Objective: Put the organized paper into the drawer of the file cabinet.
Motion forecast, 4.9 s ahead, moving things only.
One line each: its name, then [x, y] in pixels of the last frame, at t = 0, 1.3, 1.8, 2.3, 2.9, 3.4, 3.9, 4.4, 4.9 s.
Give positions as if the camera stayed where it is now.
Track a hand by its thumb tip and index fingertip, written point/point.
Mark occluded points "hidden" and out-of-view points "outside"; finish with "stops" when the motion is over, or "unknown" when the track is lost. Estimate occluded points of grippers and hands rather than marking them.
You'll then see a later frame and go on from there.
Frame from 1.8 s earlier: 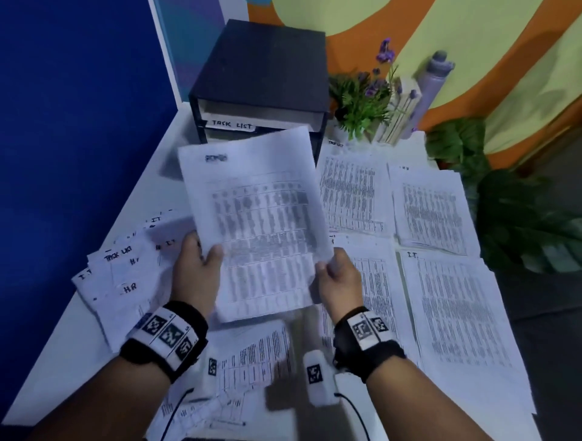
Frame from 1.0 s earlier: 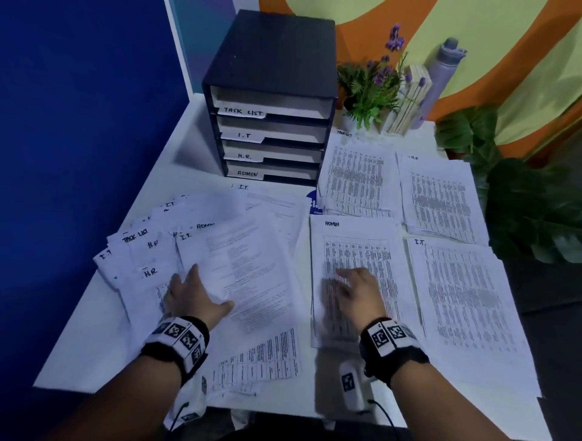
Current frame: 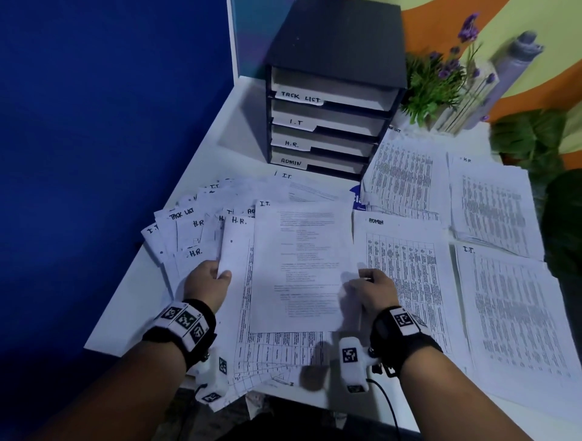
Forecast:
I.T. text sheet: [302, 266] [431, 255] [488, 306] [511, 312] stops
H.R. table sheets: [238, 282] [340, 240] [400, 269] [395, 267] [477, 208] [489, 204] [497, 203] stops
H.R. table sheet: hidden [271, 277] [271, 277] [271, 277] [271, 277] [271, 277] [271, 277] [279, 302] [298, 272]
ADMIN table sheets: hidden [271, 217] [271, 217] [271, 217] [271, 217] [271, 217] [271, 217] [271, 217] [285, 199]
left hand: [227, 272]/[221, 267] [328, 246]/[317, 225] [388, 262]/[372, 241] [388, 263]/[377, 235] [405, 273]/[399, 241] [397, 299]/[402, 259] [384, 263]/[378, 232] [237, 282]/[206, 258] [235, 286]/[231, 251]
right hand: [349, 283]/[355, 277] [513, 307]/[506, 300] [540, 320]/[550, 312] [475, 258]/[467, 253] [538, 236]/[538, 235] [505, 230]/[500, 219] [445, 237]/[436, 228] [330, 274]/[333, 264] [340, 259]/[351, 265]

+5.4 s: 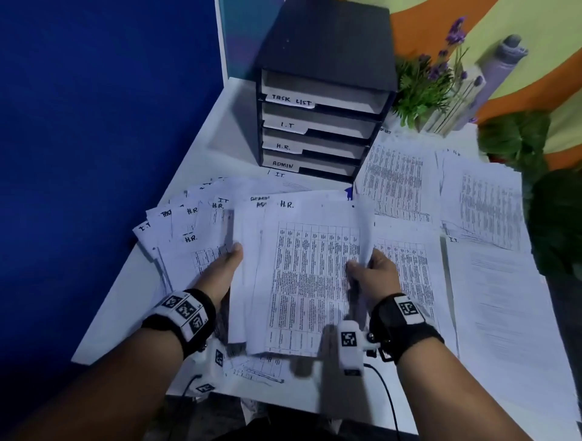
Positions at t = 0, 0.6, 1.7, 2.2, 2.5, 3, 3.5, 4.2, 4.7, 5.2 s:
H.R. table sheet: [307, 277] [312, 278] [444, 214] [482, 204] [490, 199] stops
ADMIN table sheets: [250, 268] [258, 246] [396, 230] [418, 237] [434, 239] [403, 290] [411, 287] stops
H.R. table sheets: hidden hidden [246, 278] [246, 278] [246, 278] [246, 278] [246, 278] [246, 278] [270, 314] [294, 296]
I.T. text sheet: hidden hidden hidden hidden hidden hidden hidden hidden [224, 240] [234, 230]
H.R. table sheets: hidden hidden hidden hidden hidden hidden hidden hidden [277, 221] [289, 206]
left hand: [243, 242]/[240, 248] [258, 265]/[257, 256] [371, 235]/[364, 231] [385, 239]/[375, 228] [390, 230]/[378, 223] [371, 264]/[354, 261] [354, 292]/[349, 259] [243, 277]/[204, 251] [264, 303]/[238, 268] [230, 274]/[220, 263]
right hand: [350, 264]/[355, 263] [362, 274]/[366, 269] [509, 263]/[499, 250] [535, 239]/[530, 224] [470, 228]/[461, 232] [428, 291]/[428, 284] [440, 286]/[448, 261] [384, 297]/[381, 277] [304, 283]/[316, 272] [334, 274]/[337, 273]

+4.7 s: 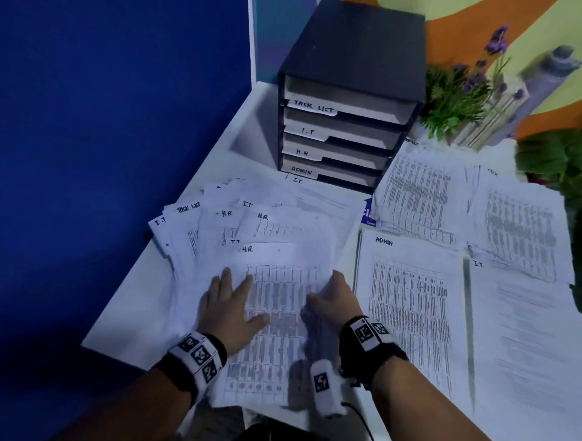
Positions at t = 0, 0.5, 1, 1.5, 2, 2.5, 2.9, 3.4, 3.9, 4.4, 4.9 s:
H.R. table sheets: [273, 323] [299, 307] [294, 315] [322, 286] [394, 309] [464, 294] [494, 281] [486, 272] [479, 269] [536, 225] [535, 221]
I.T. text sheet: [235, 243] [245, 233] [241, 239] [255, 227] [325, 233] [410, 250] [441, 246] [451, 240] [458, 225] [482, 251] [496, 257]
H.R. table sheets: [289, 227] [303, 214] [290, 223] [312, 185] [372, 189] [422, 192] [427, 186] [429, 188] [430, 177] [412, 172] [382, 190]
left hand: [268, 311]/[246, 271] [237, 277]/[230, 265] [251, 285]/[246, 276] [264, 267]/[260, 258] [321, 260]/[319, 256] [389, 278]/[388, 267] [404, 266]/[399, 252] [415, 263]/[405, 247] [409, 248]/[403, 235] [392, 242]/[387, 232] [379, 235]/[374, 235]
right hand: [311, 294]/[325, 284] [343, 287]/[346, 287] [342, 296]/[346, 302] [374, 280]/[374, 287] [440, 305]/[467, 322] [508, 296]/[502, 302] [535, 308]/[549, 312] [538, 304]/[532, 301] [528, 300]/[521, 288] outside [485, 274]/[487, 281]

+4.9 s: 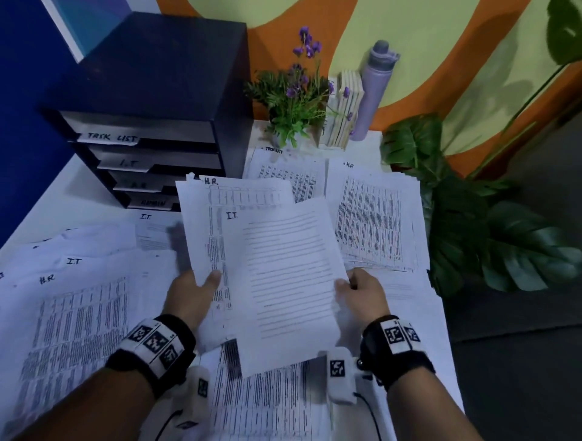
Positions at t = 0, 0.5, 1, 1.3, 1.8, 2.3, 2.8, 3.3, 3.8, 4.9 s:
I.T. text sheet: [286, 284] [378, 345] [380, 356] stops
H.R. table sheets: [223, 214] [229, 266] [281, 308] [272, 322] [332, 230] [375, 216] stops
H.R. table sheets: [77, 332] [77, 332] [77, 332] [77, 332] [77, 332] [77, 332] [77, 332] [77, 332] [93, 349] [133, 367]
I.T. sheet with sparse text: hidden hidden hidden hidden hidden hidden hidden hidden [67, 267] [101, 268]
left hand: [216, 267]/[216, 267] [191, 284]/[185, 281] [225, 301]/[227, 298] [222, 313]/[223, 303] [236, 298]/[235, 271] [258, 344]/[268, 296] [246, 349]/[256, 303] [207, 339]/[213, 299] [69, 363]/[24, 329] [72, 360]/[74, 331]
right hand: [338, 282]/[340, 288] [438, 365]/[429, 348] [341, 331]/[344, 343] [336, 327]/[334, 336] [369, 291]/[383, 275] [423, 255]/[418, 241] [336, 306]/[335, 290] [303, 317]/[302, 297] [144, 336]/[159, 321] [185, 338]/[188, 345]

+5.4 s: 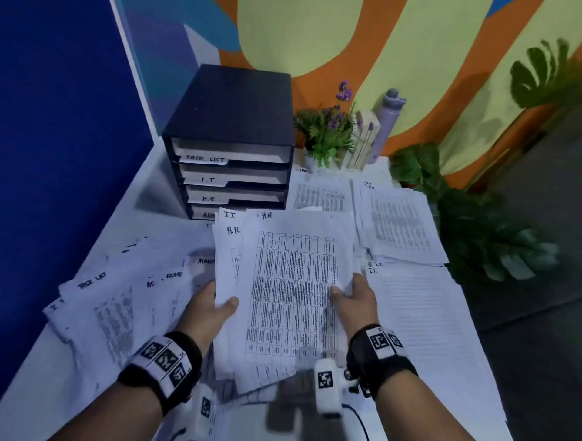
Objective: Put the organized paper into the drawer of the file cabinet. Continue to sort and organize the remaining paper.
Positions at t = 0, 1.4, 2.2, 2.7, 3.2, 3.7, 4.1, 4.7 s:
H.R. table sheets: [293, 293] [414, 216] [392, 220] stops
I.T. sheet with sparse text: [229, 218] [333, 245] [340, 246] [355, 268] [374, 318] [447, 338] [440, 330] [440, 330]
ADMIN table sheet: hidden hidden hidden [292, 246] [302, 289] [331, 328] stops
ADMIN table sheets: hidden [206, 317] [206, 317] [206, 317] [206, 317] [206, 317] [206, 317] [231, 330]
left hand: [237, 296]/[237, 282] [302, 254]/[298, 249] [302, 261]/[296, 254] [298, 274]/[297, 277] [310, 299]/[308, 312] [323, 381]/[334, 333] [326, 351]/[323, 312] [191, 373]/[165, 335]
right hand: [331, 285]/[345, 272] [455, 241]/[449, 240] [404, 247]/[397, 240] [374, 275]/[376, 277] [401, 320]/[399, 313] [401, 359]/[396, 324] [389, 340]/[383, 313] [267, 328]/[279, 317]

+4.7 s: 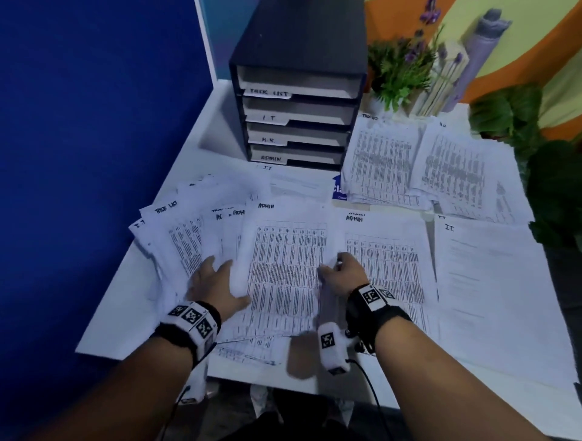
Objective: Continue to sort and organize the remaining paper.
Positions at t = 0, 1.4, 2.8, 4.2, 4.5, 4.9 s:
ADMIN table sheets: [284, 268] [419, 236] outside [390, 275] [396, 327] [396, 327]
TASK LIST sheets: hidden [341, 206] [312, 186] [288, 177] [358, 227] [398, 242]
left hand: [251, 296]/[228, 261] [348, 228]/[351, 222] [290, 218]/[278, 222] [276, 210]/[269, 230] [316, 226]/[308, 223] [340, 224]/[336, 225]
right hand: [322, 266]/[333, 260] [465, 253]/[470, 269] outside [432, 277]/[433, 266] [433, 235]/[425, 236] [452, 255]/[447, 261]

